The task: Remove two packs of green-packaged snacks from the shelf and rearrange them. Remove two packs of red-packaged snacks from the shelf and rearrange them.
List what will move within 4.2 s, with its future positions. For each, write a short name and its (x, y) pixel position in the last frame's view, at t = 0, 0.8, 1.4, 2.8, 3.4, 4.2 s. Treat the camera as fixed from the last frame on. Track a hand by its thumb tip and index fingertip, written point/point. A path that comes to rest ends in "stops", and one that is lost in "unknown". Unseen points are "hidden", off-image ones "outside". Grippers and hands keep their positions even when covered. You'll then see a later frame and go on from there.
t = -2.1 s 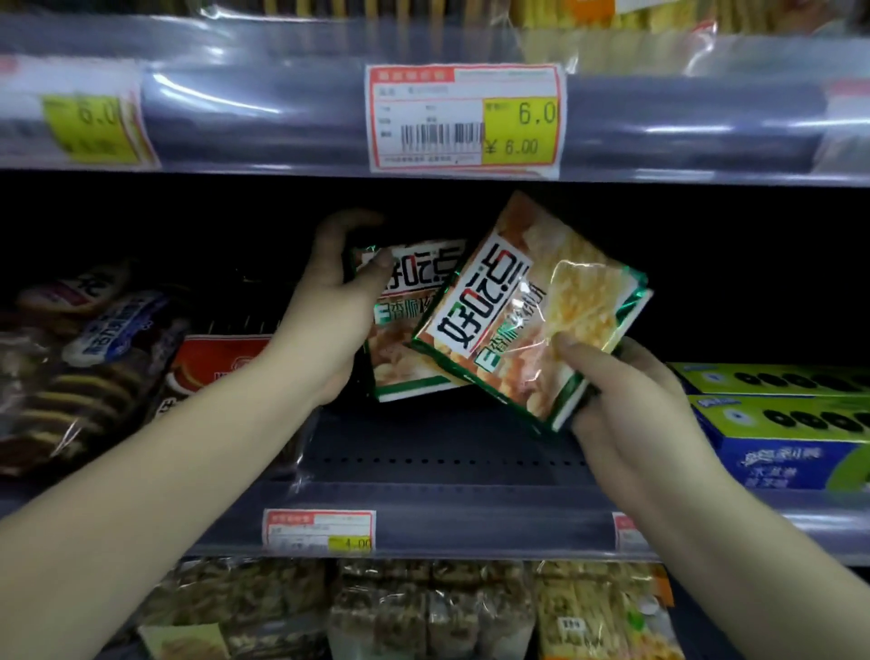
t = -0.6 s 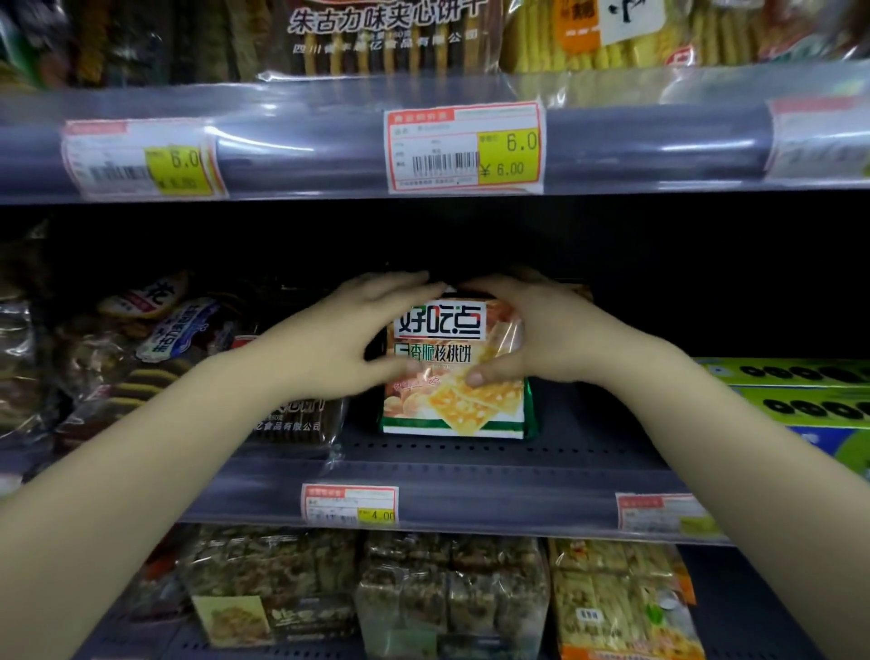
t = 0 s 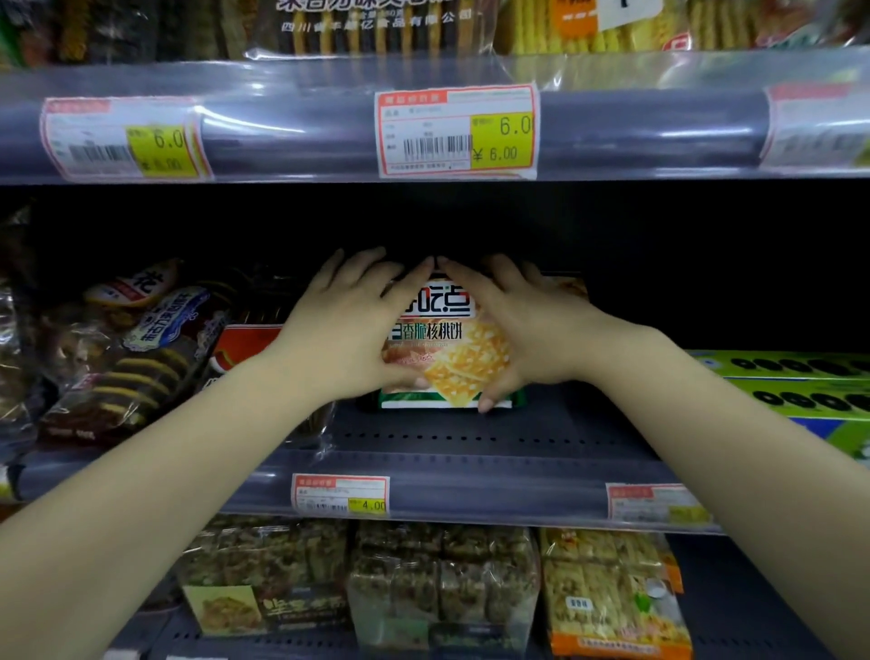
left hand: (429, 384)/(430, 251) (409, 391)/(419, 263) (486, 377)/(484, 290) outside outside outside
right hand: (479, 415)/(444, 260) (483, 402)/(472, 274) (517, 386)/(530, 323) unknown

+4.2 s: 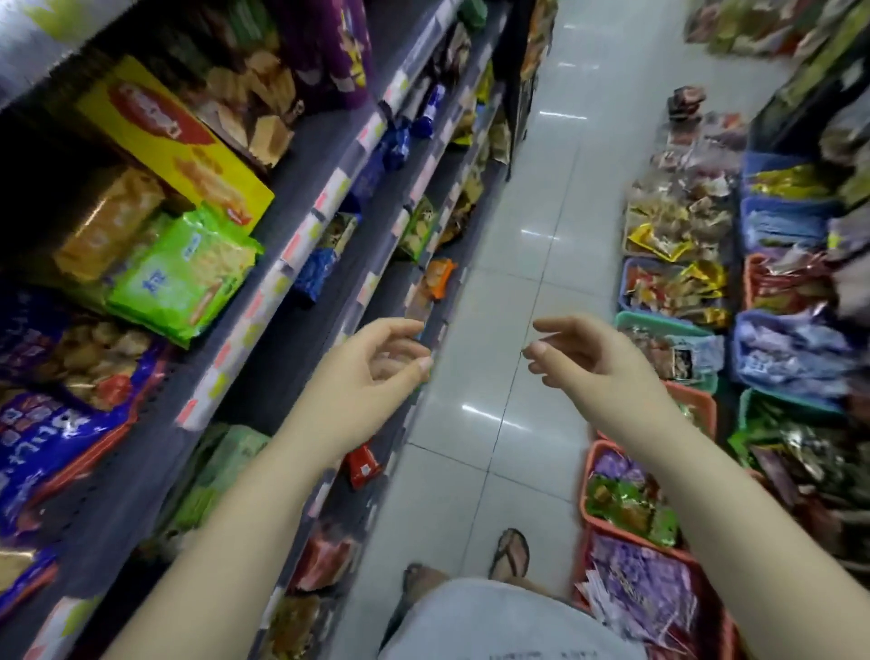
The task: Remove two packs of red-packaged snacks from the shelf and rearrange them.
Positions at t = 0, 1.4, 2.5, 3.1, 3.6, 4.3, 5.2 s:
left hand: (424, 364)/(428, 331) outside outside outside outside outside outside
right hand: (530, 345)/(527, 327) outside outside outside outside outside outside

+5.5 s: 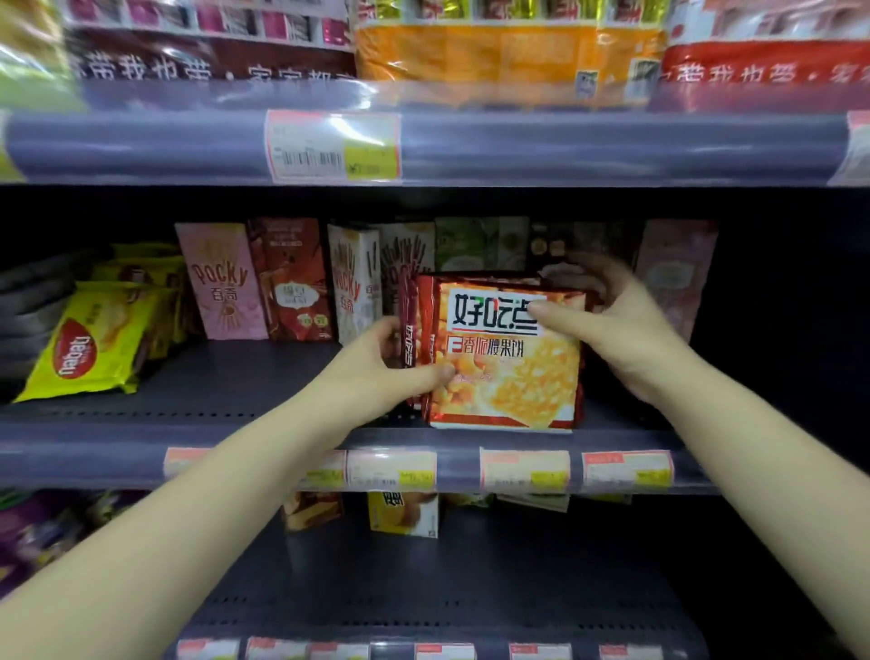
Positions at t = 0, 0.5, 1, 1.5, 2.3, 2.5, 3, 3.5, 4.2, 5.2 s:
magenta-trimmed almond biscuit pack: (411, 333) (485, 284) (544, 281) (485, 353) (485, 343) (485, 343) (485, 343) (485, 343) (485, 343) (603, 363)
red-trimmed cashew biscuit pack: (503, 354) (499, 360) (562, 349) (569, 361) (548, 365) (548, 365) (548, 365) (548, 365) (548, 365) (528, 357)
white Pocky box: (353, 283) (353, 283) (353, 283) (353, 283) (354, 294) (356, 292) (357, 283) (382, 283) (379, 273) (379, 273)
white Pocky box: (405, 256) (405, 256) (405, 256) (405, 256) (405, 256) (401, 280) (394, 281) (344, 252) stops
left hand: (457, 373)/(433, 329) (469, 391)/(456, 319) (530, 366)/(513, 322) (521, 368)/(489, 326) (357, 261)/(357, 213) (372, 264)/(369, 218) (371, 232)/(376, 218) (385, 276)/(384, 222) (440, 268)/(426, 224) (499, 349)/(462, 289)
right hand: (527, 318)/(548, 257) (512, 384)/(529, 310) (567, 357)/(579, 325) (586, 357)/(614, 322) (427, 260)/(427, 213) (413, 248)/(411, 210) (405, 233)/(406, 219) (418, 234)/(409, 228) (485, 240)/(483, 224) (582, 364)/(586, 352)

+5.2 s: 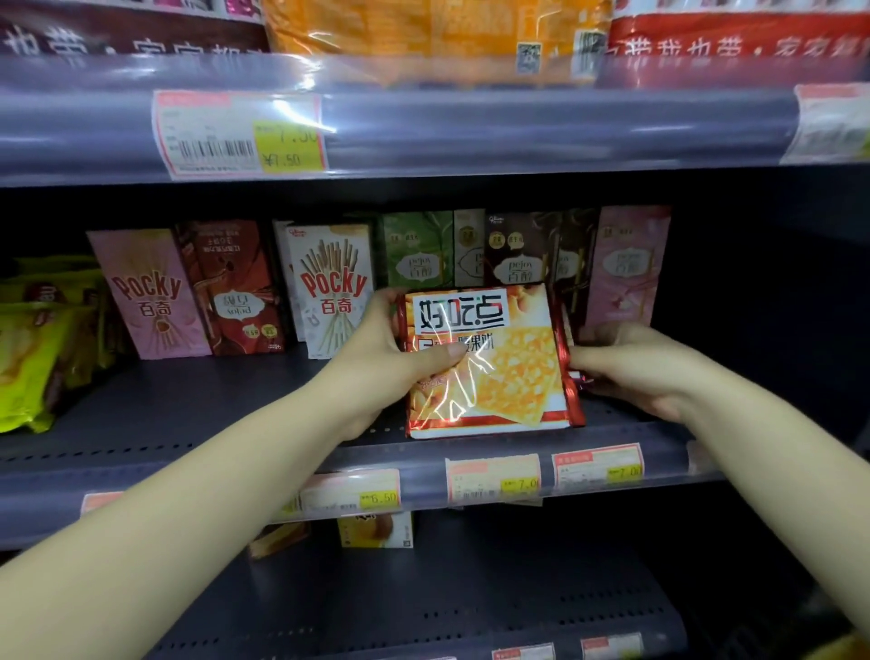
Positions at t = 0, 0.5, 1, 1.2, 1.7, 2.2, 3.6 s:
magenta-trimmed almond biscuit pack: (568, 357) (530, 328) (486, 345) (335, 422) outside outside hidden
red-trimmed cashew biscuit pack: (489, 359) (400, 351) (194, 395) outside hidden hidden hidden
left hand: (461, 351)/(418, 289) (378, 328)/(356, 298) (119, 375)/(106, 341) outside unknown
right hand: (547, 360)/(551, 346) (543, 350)/(561, 301) (546, 367)/(507, 325) (382, 424)/(349, 392) outside outside unknown

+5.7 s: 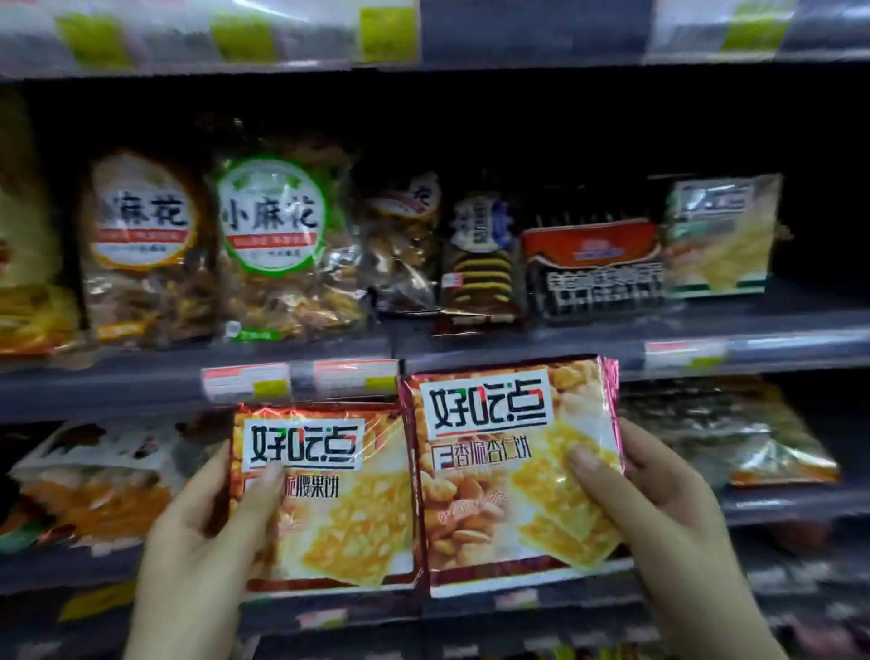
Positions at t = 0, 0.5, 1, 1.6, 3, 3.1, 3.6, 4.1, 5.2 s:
magenta-trimmed almond biscuit pack: (517, 474) outside outside outside outside (863, 236) (832, 235) (816, 236) (819, 238)
red-trimmed cashew biscuit pack: hidden hidden outside outside (809, 214) (805, 209) (825, 189) (845, 170) (845, 170)
right hand: (568, 462)/(557, 418) outside outside outside outside outside (864, 254)/outside outside outside

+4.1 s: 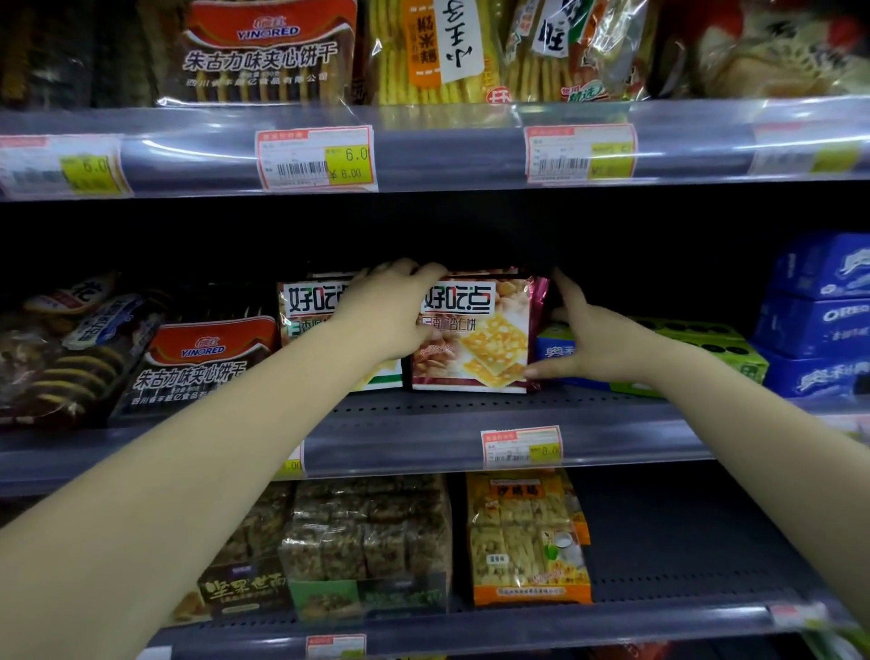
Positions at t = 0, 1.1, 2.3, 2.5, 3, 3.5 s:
green-trimmed walnut biscuit pack: (326, 327) (326, 327) (326, 327) (326, 327) (326, 327) (340, 345)
left hand: (442, 329)/(443, 259) (456, 343)/(441, 268) (452, 344)/(441, 269) (452, 341)/(442, 271) (433, 281)/(440, 267) (362, 282)/(381, 274)
right hand: (518, 374)/(544, 268) (583, 318)/(576, 302) (567, 340)/(564, 318) (492, 306)/(507, 225) (472, 291)/(462, 279) (462, 289)/(447, 275)

